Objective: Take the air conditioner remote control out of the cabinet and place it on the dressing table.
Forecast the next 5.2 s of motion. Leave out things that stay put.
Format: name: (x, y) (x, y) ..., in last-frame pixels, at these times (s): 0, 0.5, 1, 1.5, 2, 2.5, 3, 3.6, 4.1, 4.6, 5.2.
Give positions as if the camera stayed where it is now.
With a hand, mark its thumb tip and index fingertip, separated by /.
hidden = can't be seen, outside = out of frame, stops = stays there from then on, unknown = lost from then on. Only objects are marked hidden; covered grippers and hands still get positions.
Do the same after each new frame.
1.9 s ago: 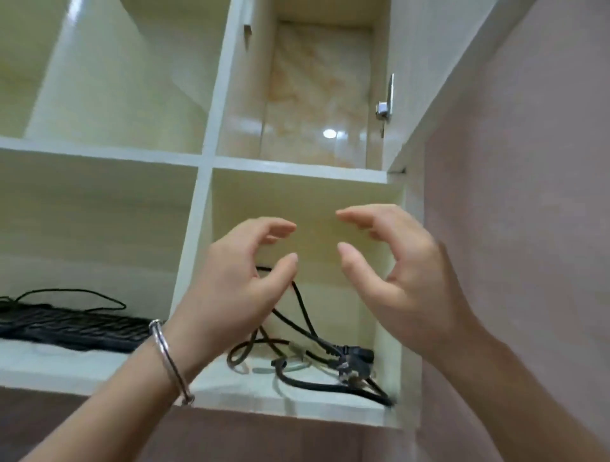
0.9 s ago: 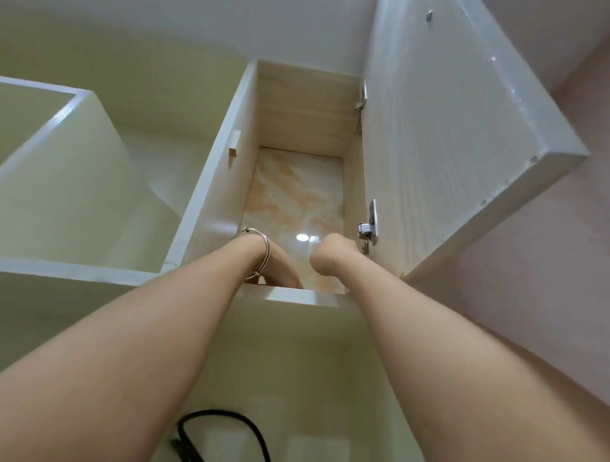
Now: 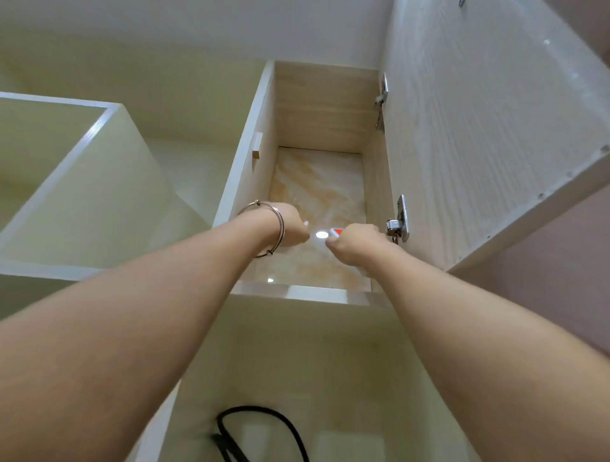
red and white remote control: (305, 226) outside hidden hidden hidden hidden hidden hidden hidden hidden hidden
red and white remote control: (336, 233) (235, 297) hidden hidden hidden hidden hidden hidden hidden hidden hidden
left hand: (306, 227)/(287, 236) (51, 286)/outside unknown
right hand: (331, 239)/(348, 246) (193, 267)/(211, 250) unknown

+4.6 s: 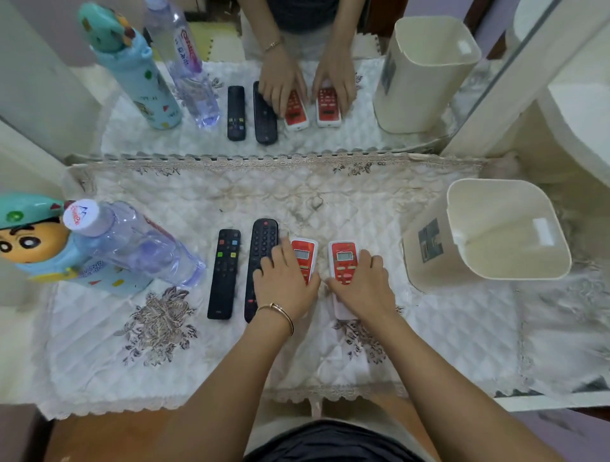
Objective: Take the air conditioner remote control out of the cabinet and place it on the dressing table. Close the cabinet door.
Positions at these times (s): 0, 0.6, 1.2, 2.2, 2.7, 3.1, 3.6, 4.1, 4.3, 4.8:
left hand: (316, 266)/(281, 231) (322, 272)/(285, 240) (317, 310)/(316, 293) outside outside unknown
right hand: (327, 275)/(361, 250) (330, 275)/(361, 253) (380, 324)/(384, 316) outside outside unknown

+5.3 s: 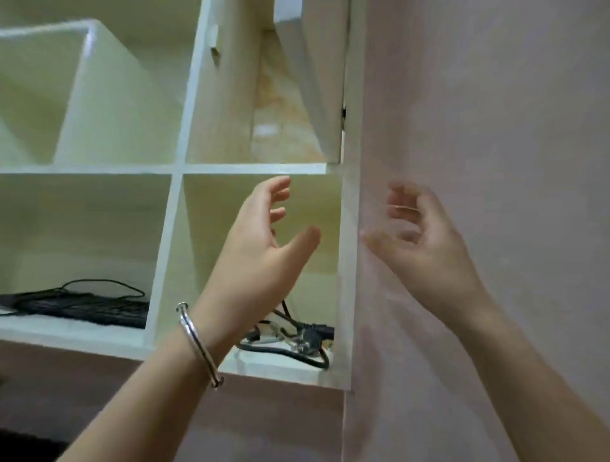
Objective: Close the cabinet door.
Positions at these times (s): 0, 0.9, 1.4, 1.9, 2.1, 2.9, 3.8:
white right-hinged cabinet door: (315, 57) (245, 0) (262, 33) (269, 58) (266, 70) hidden hidden
left hand: (325, 216)/(298, 161) (179, 85)/(170, 89) (189, 132)/(183, 132) (202, 154)/(179, 151) (194, 163)/(182, 157) unknown
right hand: (360, 226)/(380, 178) (239, 157)/(235, 99) (243, 172)/(237, 144) (245, 181)/(246, 157) (243, 181)/(247, 161) unknown

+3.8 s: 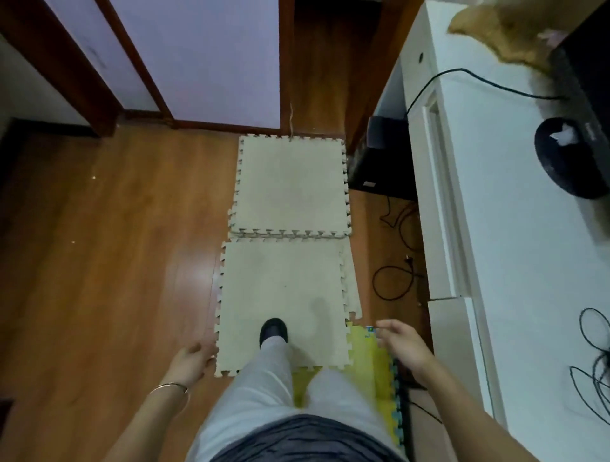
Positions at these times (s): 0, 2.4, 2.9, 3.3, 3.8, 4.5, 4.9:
right hand: (376, 332)/(374, 330) (411, 71)/(406, 80) (403, 51)/(396, 53) outside unknown

